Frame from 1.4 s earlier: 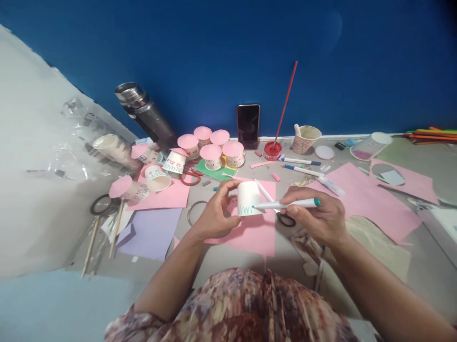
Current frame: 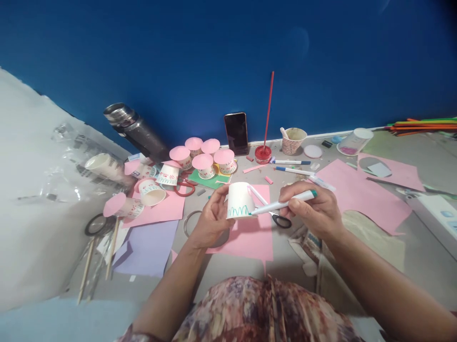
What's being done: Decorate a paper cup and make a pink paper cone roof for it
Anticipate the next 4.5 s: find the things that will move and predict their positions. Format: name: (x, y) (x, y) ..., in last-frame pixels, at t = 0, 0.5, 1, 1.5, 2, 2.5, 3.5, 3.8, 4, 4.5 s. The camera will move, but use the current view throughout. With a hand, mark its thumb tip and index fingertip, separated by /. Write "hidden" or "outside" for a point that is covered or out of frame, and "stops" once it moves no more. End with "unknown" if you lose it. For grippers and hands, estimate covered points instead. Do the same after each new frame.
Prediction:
white paper cup with green grass and pink window drawings: (239, 199) (240, 200) (244, 204) (249, 212) (241, 201) stops
white marker with green end: (283, 203) (285, 196) (270, 181) (258, 191) (278, 208) (274, 207) (282, 203) (288, 192) (286, 194) (289, 176)
left hand: (240, 221)/(231, 187) (238, 221)/(231, 186) (245, 226)/(240, 189) (247, 231)/(243, 193) (243, 222)/(236, 188) (244, 223)/(237, 189) (243, 224)/(233, 189) (243, 222)/(232, 189) (241, 221)/(231, 188) (239, 213)/(234, 191)
right hand: (287, 200)/(279, 200) (290, 194)/(282, 194) (259, 218)/(263, 182) (255, 234)/(250, 194) (277, 214)/(270, 211) (274, 210)/(268, 211) (283, 201)/(276, 203) (292, 189)/(283, 191) (291, 187)/(282, 190) (294, 171)/(286, 174)

